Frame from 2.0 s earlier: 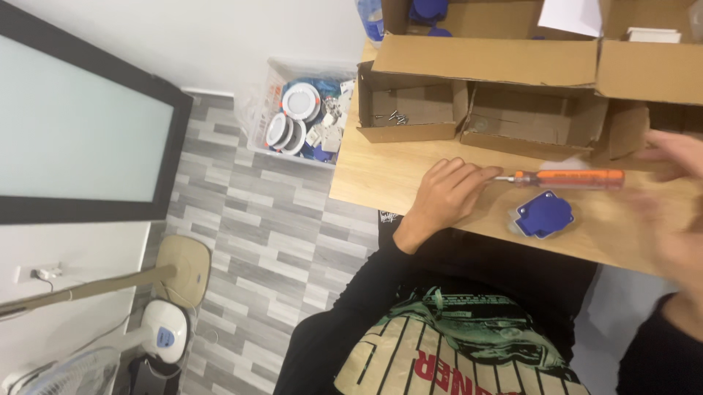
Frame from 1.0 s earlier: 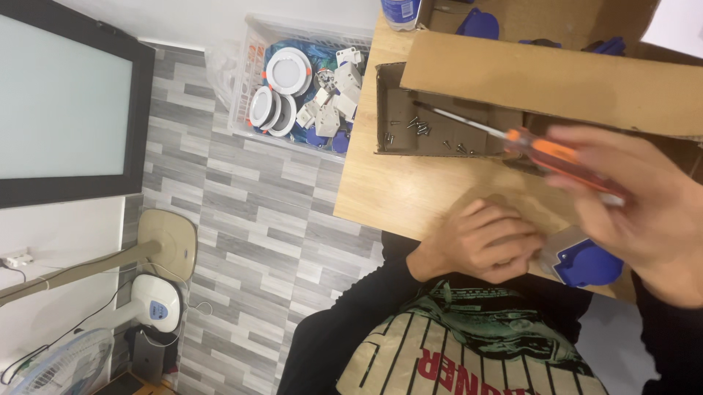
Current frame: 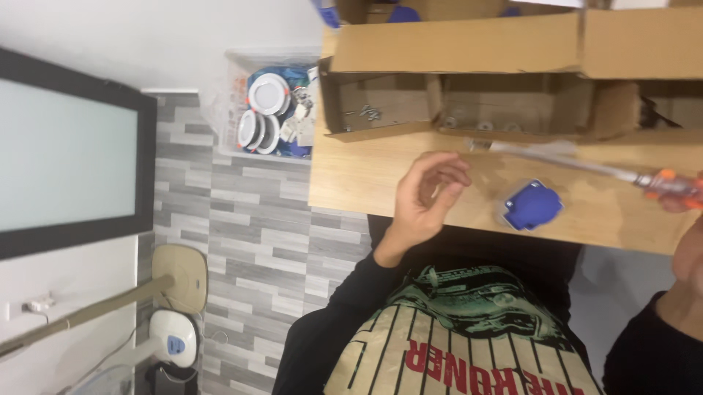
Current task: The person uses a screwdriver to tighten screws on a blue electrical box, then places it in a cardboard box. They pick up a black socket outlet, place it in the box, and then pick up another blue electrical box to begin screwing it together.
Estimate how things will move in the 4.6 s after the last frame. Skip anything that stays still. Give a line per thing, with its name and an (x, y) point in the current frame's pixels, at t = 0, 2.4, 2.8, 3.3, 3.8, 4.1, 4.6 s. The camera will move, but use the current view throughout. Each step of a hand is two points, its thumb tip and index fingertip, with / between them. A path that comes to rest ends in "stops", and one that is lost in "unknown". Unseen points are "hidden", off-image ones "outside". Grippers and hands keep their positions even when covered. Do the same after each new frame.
orange-handled screwdriver: (626, 176) (657, 281) (674, 264) (680, 269) (682, 274) (665, 274) (676, 279)
white electrical box with blue lid: (532, 206) (522, 216) stops
small metal screw: (473, 145) (518, 243) (548, 229) (571, 222) (569, 221) (558, 224) (575, 221)
left hand: (461, 186)/(459, 156) (538, 249)/(551, 193) (541, 258)/(550, 197) stops
right hand: outside/(702, 195) outside/(675, 270) outside (676, 286)/(674, 228) outside/(638, 239) (636, 286)/(652, 243) (689, 309)/(650, 253)

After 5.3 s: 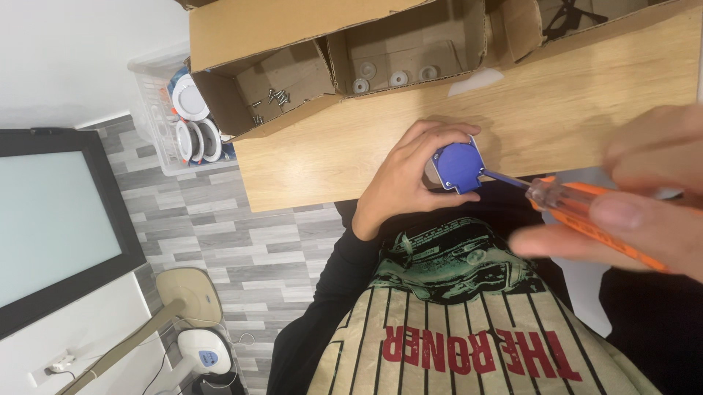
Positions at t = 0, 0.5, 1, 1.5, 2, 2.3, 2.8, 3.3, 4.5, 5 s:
orange-handled screwdriver: (573, 208) (571, 204) (581, 209) (567, 201) (568, 213) (557, 195) (569, 216) (549, 198) (558, 206) (566, 211)
right hand: (546, 245)/(579, 206) (578, 230)/(554, 190) (609, 218)/(541, 191) (541, 225)/(626, 206) (598, 232)/(540, 205) (540, 218)/(621, 212) (590, 223)/(537, 205) (537, 258)/(539, 188) (561, 234)/(526, 199) (570, 243)/(511, 204)

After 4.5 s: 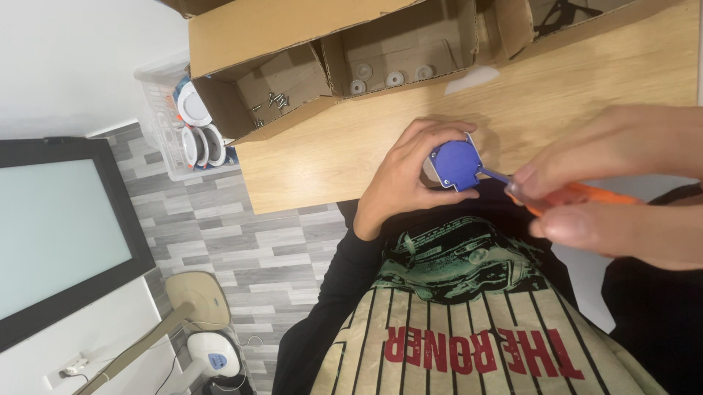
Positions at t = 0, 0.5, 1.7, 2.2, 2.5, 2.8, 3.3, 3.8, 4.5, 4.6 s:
orange-handled screwdriver: (549, 201) (558, 206) (535, 205) (466, 137) (436, 106) (403, 73) (300, 68) (365, 47) (628, 105) (608, 115)
white electrical box with blue lid: (455, 163) (455, 163) (456, 164) (444, 160) (440, 155) (435, 142) (412, 144) (427, 144) (414, 153) (411, 152)
left hand: (480, 199)/(469, 139) (479, 200)/(468, 138) (481, 199)/(467, 137) (470, 197)/(451, 129) (465, 182)/(441, 122) (459, 169)/(432, 115) (415, 162)/(404, 116) (448, 172)/(413, 115) (433, 177)/(397, 129) (433, 180)/(395, 131)
right hand: (553, 230)/(518, 195) (562, 238)/(504, 200) (529, 244)/(513, 177) unknown

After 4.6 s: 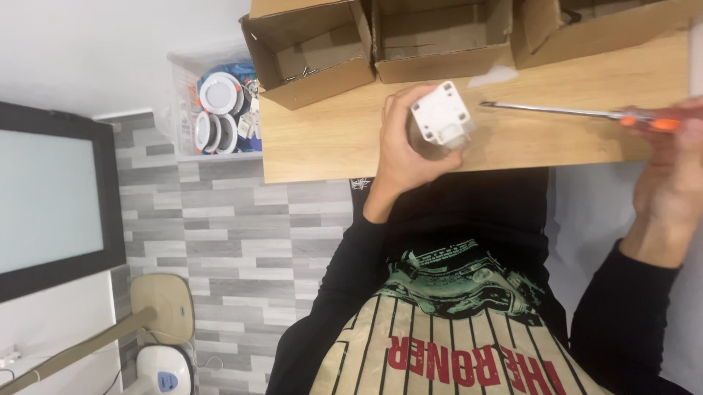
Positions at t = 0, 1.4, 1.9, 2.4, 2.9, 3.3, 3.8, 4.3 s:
orange-handled screwdriver: (615, 116) (558, 115) stops
white electrical box with blue lid: (442, 116) (481, 126) (487, 130) (485, 134) (487, 133) (482, 129) (484, 136) (483, 135)
left hand: (457, 151)/(432, 91) (475, 148)/(454, 113) (477, 158)/(474, 117) (483, 170)/(472, 102) (480, 176)/(467, 94) (475, 163)/(480, 133) (483, 166)/(482, 115) (484, 171)/(475, 106)
right hand: (690, 121)/(669, 107) (475, 147)/(495, 96) (498, 160)/(509, 83) (475, 169)/(488, 124) (479, 158)/(504, 101) (498, 139)/(503, 85) (487, 162)/(500, 100) (482, 161)/(499, 99)

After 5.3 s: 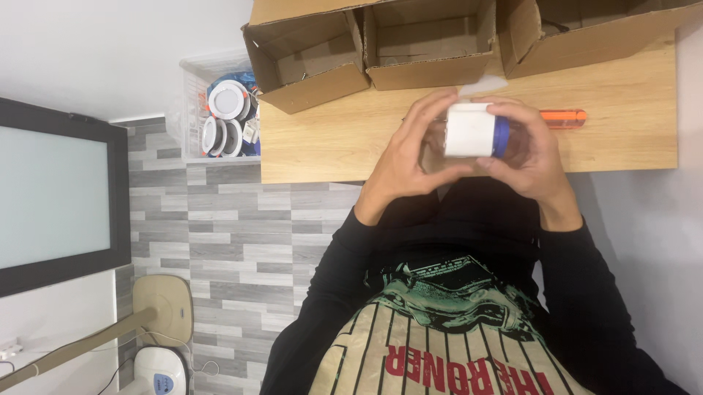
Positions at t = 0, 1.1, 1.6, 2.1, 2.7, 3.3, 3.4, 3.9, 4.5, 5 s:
white electrical box with blue lid: (476, 132) (450, 131) (217, 137) (243, 136) hidden hidden hidden hidden hidden hidden
blue socket cover with black core: hidden hidden hidden hidden hidden hidden hidden hidden (377, 64) (451, 155)
left hand: (472, 175)/(457, 98) (445, 164)/(431, 131) (179, 133)/(209, 103) (235, 125)/(231, 135) (208, 74)/(209, 72) outside outside outside (400, 71)/(401, 29) (465, 182)/(460, 128)
right hand: (474, 159)/(490, 105) (496, 146)/(495, 98) (501, 146)/(485, 114) (480, 152)/(468, 128) (461, 163)/(454, 146) (463, 166)/(457, 149) (463, 165)/(458, 150) (467, 165)/(461, 151) (586, 23)/(597, 43) (556, 14)/outside

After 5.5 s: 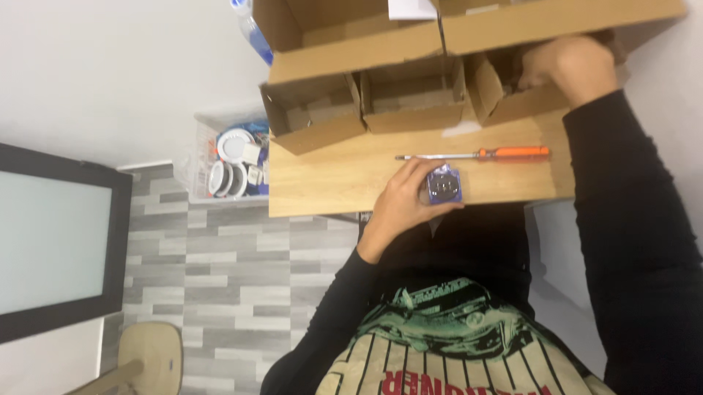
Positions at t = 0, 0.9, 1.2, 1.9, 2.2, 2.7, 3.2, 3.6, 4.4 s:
black rubber gasket: hidden hidden hidden (455, 169) (444, 173) (441, 174) stops
left hand: (460, 210)/(444, 164) (458, 206)/(443, 162) (457, 208)/(440, 162) (429, 177)/(431, 171) (428, 189)/(429, 184) (428, 190)/(434, 187) (427, 191)/(434, 188) (429, 190)/(435, 187) (423, 190)/(429, 189)

